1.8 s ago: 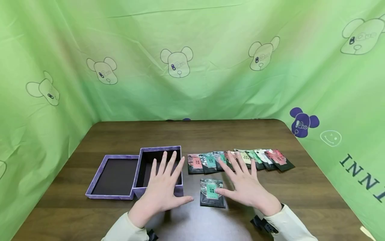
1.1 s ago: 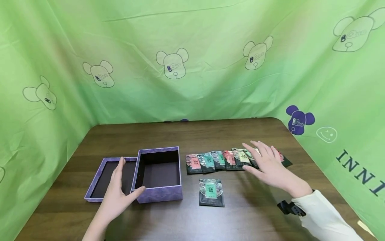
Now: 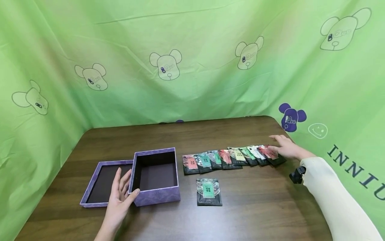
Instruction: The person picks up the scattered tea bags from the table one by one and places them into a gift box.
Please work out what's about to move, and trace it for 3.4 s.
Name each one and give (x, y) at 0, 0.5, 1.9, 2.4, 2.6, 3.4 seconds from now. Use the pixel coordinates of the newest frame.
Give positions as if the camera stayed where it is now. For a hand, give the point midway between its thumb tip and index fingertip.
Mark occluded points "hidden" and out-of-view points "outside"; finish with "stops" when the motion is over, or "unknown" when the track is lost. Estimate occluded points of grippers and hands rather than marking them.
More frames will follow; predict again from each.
red and black tea bag: (272, 155) (270, 154) (274, 153) (274, 153) (271, 150) (259, 140)
right hand: (279, 142) (278, 145) (285, 149) (289, 146) unknown

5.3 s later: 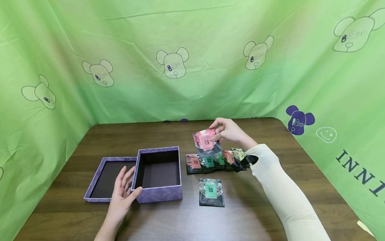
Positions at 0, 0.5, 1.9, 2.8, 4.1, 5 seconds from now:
red and black tea bag: (207, 143) (190, 143) (154, 172) (159, 176) stops
right hand: (221, 134) (204, 135) (167, 163) (176, 154) (233, 137) (264, 142)

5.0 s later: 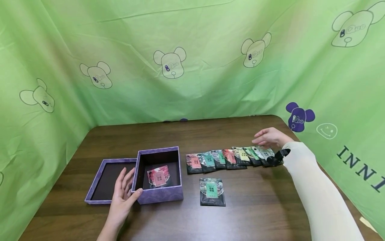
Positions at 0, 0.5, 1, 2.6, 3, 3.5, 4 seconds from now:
white and black tea bag: (266, 156) (266, 156) (266, 155) hidden (264, 147) (255, 141) (240, 136)
right hand: (264, 140) (276, 145) (275, 150) unknown

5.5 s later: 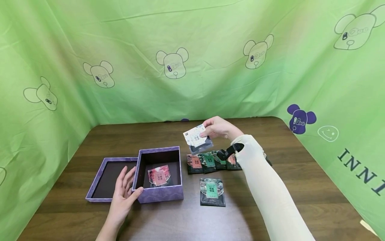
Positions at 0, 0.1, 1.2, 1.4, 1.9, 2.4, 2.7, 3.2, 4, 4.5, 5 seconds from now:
white and black tea bag: hidden (193, 140) (157, 163) (155, 168) (155, 176) stops

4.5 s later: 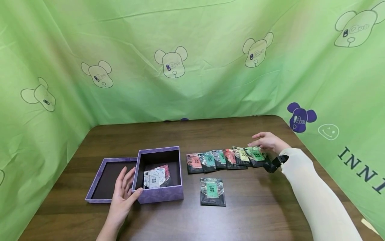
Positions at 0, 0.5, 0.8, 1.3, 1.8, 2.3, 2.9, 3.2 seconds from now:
light green and black tea bag: (257, 156) (258, 156) (260, 155) (262, 154) (263, 150) (258, 145) (251, 141) hidden
right hand: (261, 141) (265, 149) (267, 150) (272, 148) (275, 143) (269, 139) (263, 134) unknown

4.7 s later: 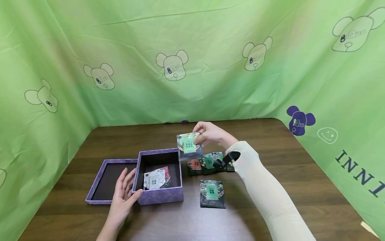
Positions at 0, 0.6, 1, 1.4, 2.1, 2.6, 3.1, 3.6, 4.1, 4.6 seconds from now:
light green and black tea bag: (189, 146) (170, 156) (160, 163) (152, 174) (160, 180) stops
right hand: (204, 138) (186, 146) (176, 152) (166, 162) (168, 163) (180, 151) (211, 146) (238, 145) (256, 148) (256, 156)

